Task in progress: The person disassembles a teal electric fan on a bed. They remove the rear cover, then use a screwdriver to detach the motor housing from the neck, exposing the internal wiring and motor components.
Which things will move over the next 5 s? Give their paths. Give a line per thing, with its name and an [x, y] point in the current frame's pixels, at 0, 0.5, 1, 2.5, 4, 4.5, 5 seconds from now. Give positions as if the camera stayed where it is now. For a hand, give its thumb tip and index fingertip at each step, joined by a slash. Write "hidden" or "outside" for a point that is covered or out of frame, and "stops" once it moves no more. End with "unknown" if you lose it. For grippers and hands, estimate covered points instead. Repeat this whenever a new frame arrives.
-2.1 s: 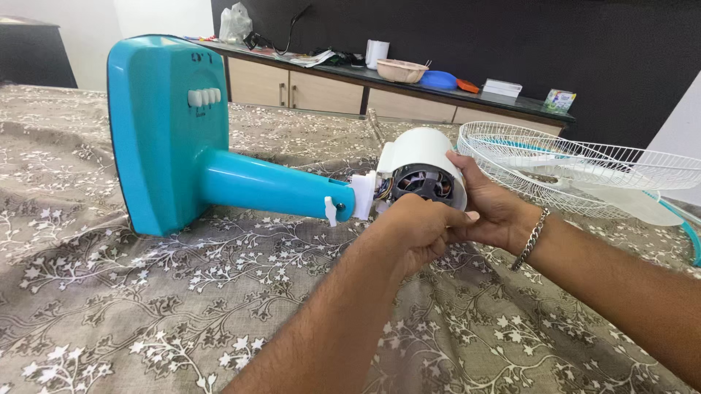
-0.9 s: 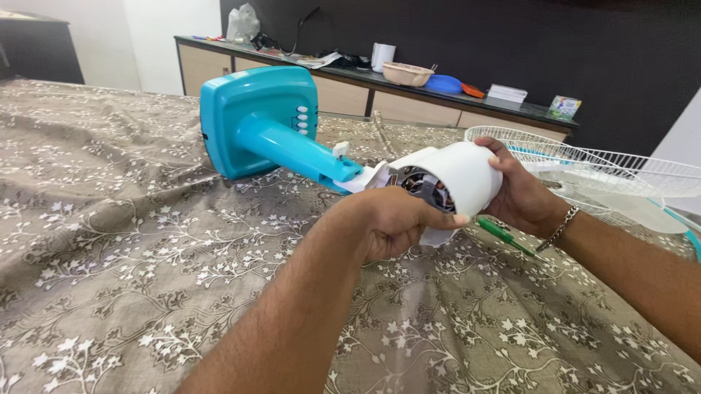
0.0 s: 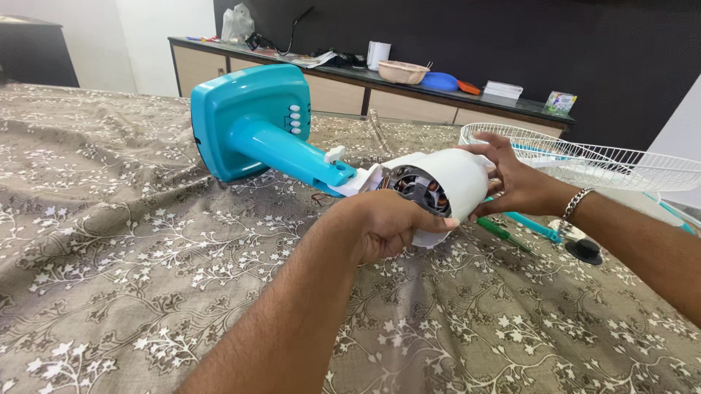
teal table fan body with motor: [274, 144] [271, 144] [269, 144] [265, 148] [258, 163] [275, 174] [273, 167]
white plastic motor cover: [451, 181] [448, 179] [486, 147] [523, 134] stops
green screwdriver: [502, 233] [502, 233] [502, 233] [502, 233] [507, 210] [488, 163] [432, 192]
left hand: [453, 224]/[427, 233] [454, 223]/[427, 236] [456, 218]/[432, 225] [432, 222]/[395, 241] [333, 169]/[311, 176] [359, 179]/[345, 178] [358, 198]/[358, 195]
right hand: [474, 219]/[470, 134] [465, 228]/[437, 144] [507, 185]/[493, 109] [584, 120]/[613, 112] [504, 207]/[504, 226] [484, 166]/[470, 170] [437, 197]/[428, 192]

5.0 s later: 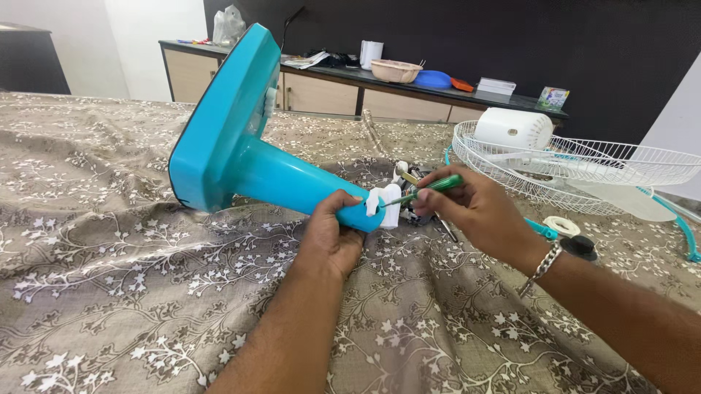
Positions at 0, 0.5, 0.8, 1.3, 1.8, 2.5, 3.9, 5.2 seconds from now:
teal table fan body with motor: [268, 170] [272, 168] [268, 170] [272, 164] [270, 169] [270, 167] [277, 156] [276, 166]
green screwdriver: [423, 192] [415, 198] [413, 201] [408, 204] [409, 196] [407, 207] [415, 204] [401, 182]
left hand: [353, 198]/[353, 196] [355, 201]/[356, 195] [354, 200]/[354, 195] [360, 200]/[358, 196] [354, 198]/[356, 195] [354, 198]/[354, 195] [365, 198]/[354, 183] [356, 182]/[363, 189]
right hand: [430, 196]/[422, 192] [417, 205]/[413, 197] [411, 208]/[408, 199] [403, 189]/[429, 210] [393, 205]/[413, 203] [409, 197]/[433, 219] [410, 217]/[426, 207] [412, 190]/[407, 171]

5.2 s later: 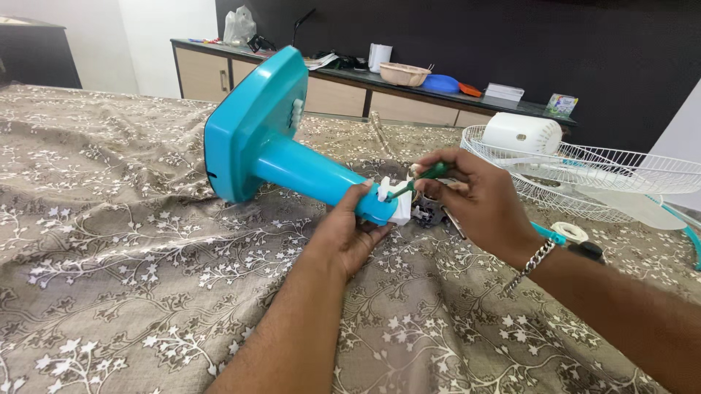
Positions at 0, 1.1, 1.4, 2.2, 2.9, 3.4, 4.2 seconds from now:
green screwdriver: [418, 181] [439, 188] [442, 188] [423, 187] [418, 180] stops
left hand: [367, 180]/[373, 189] [382, 196]/[378, 193] stops
right hand: [425, 189]/[420, 170] [453, 190]/[450, 175] [452, 189]/[451, 176] [415, 200]/[423, 165] [429, 180]/[422, 158] [440, 172]/[434, 156] [434, 175]/[428, 152]

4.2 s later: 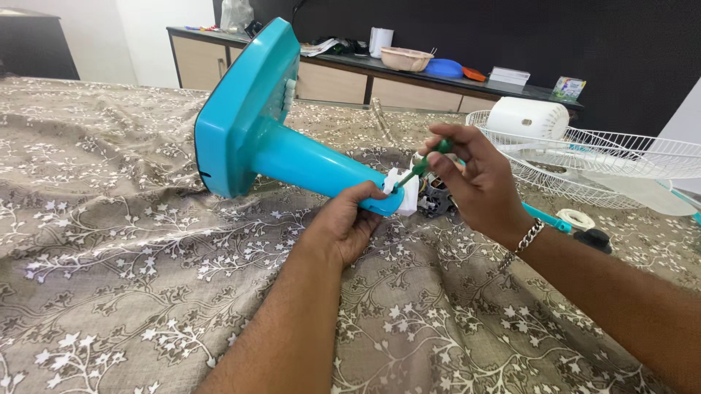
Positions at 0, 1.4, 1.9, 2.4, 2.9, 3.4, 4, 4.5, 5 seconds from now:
green screwdriver: [422, 166] [423, 156] [420, 153] [417, 158] [420, 150] [438, 140] [507, 214] [511, 206] [513, 172]
left hand: [381, 190]/[378, 188] [381, 187]/[380, 185] [376, 179]/[377, 182] [374, 178]/[383, 188] [382, 194]/[382, 195] [387, 216]/[391, 207] [470, 200]/[469, 188] [404, 184]/[413, 127] [391, 185]/[392, 170]
right hand: [434, 162]/[428, 139] [434, 148]/[431, 133] [425, 150]/[423, 130] [421, 156]/[419, 135] [420, 158]/[419, 125] [447, 122]/[442, 109] [483, 190]/[451, 198] [500, 173]/[495, 182] [529, 150]/[505, 168]

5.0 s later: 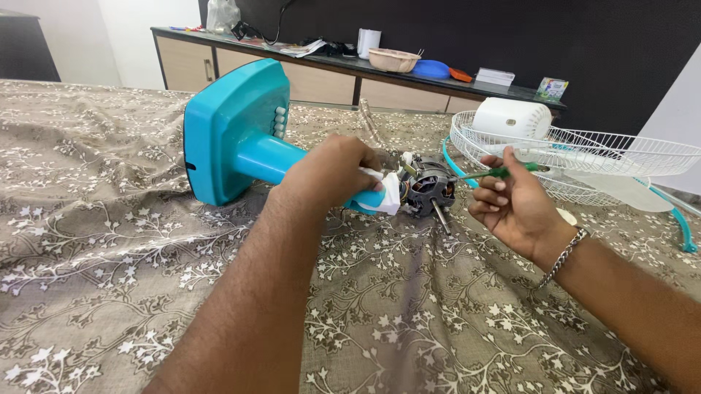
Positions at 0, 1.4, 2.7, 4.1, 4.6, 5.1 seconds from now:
green screwdriver: [495, 173] [425, 193] [410, 216] [406, 216] [412, 214] [446, 156]
left hand: [375, 187]/[376, 172] [379, 185]/[363, 159] [371, 216]/[370, 184] [368, 220]/[356, 200] [378, 203]/[364, 194] [377, 186]/[363, 177]
right hand: [510, 152]/[487, 170] [401, 193]/[383, 177] [390, 214]/[385, 202] [388, 215]/[382, 205] [394, 215]/[383, 190] [425, 154]/[416, 153]

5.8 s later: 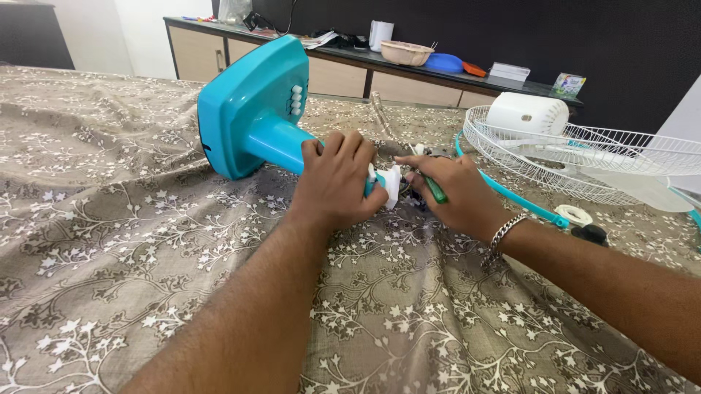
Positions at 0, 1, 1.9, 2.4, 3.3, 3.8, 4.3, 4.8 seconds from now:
green screwdriver: [430, 183] [570, 47] [678, 19] [515, 99] [432, 192] [436, 194] stops
left hand: [379, 185]/[364, 156] [320, 39]/[318, 34] [394, 99]/[383, 58] [380, 157]/[373, 152] [380, 187]/[368, 169] [394, 158]/[372, 171] [377, 180]/[371, 174] [361, 169]/[361, 174]
right hand: [411, 180]/[397, 165] [614, 39]/[588, 42] outside/[699, 28] [493, 92]/[477, 86] [415, 190]/[404, 176] [420, 193]/[410, 181] [426, 191]/[420, 182] [426, 193]/[419, 184]

